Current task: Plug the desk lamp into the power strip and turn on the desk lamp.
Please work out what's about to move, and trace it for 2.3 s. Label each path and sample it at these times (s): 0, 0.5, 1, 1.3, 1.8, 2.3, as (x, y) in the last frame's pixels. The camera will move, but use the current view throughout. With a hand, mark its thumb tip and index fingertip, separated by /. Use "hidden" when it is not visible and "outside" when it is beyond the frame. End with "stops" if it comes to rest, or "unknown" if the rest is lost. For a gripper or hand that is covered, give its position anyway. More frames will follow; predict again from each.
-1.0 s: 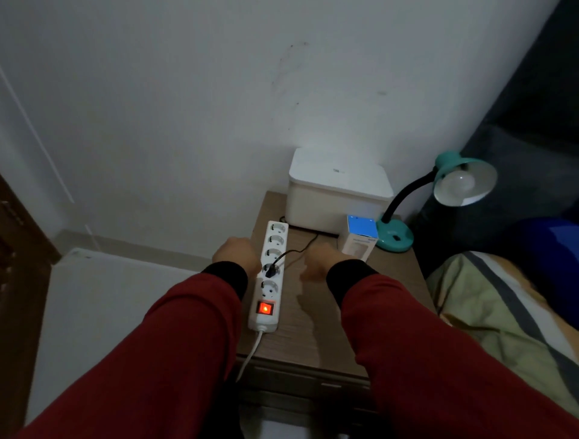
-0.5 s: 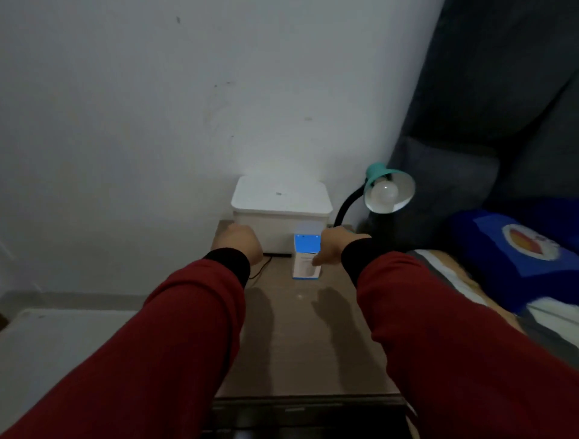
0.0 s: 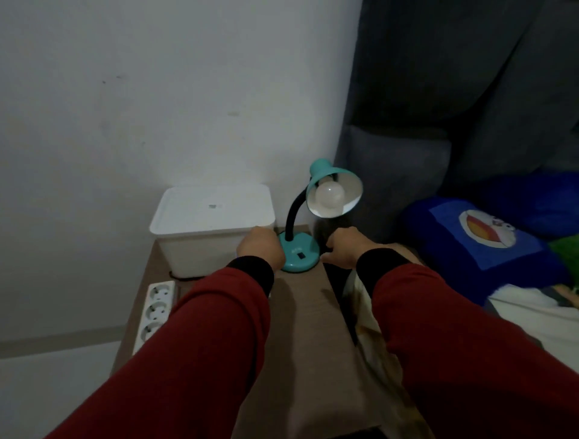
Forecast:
left hand: (274, 249)/(265, 244) (301, 280)/(288, 255) (300, 284)/(289, 261) stops
right hand: (319, 256)/(330, 248) (311, 273)/(310, 254) (307, 271)/(303, 256) (306, 270)/(305, 257) (309, 270)/(309, 261) (309, 270)/(309, 262)

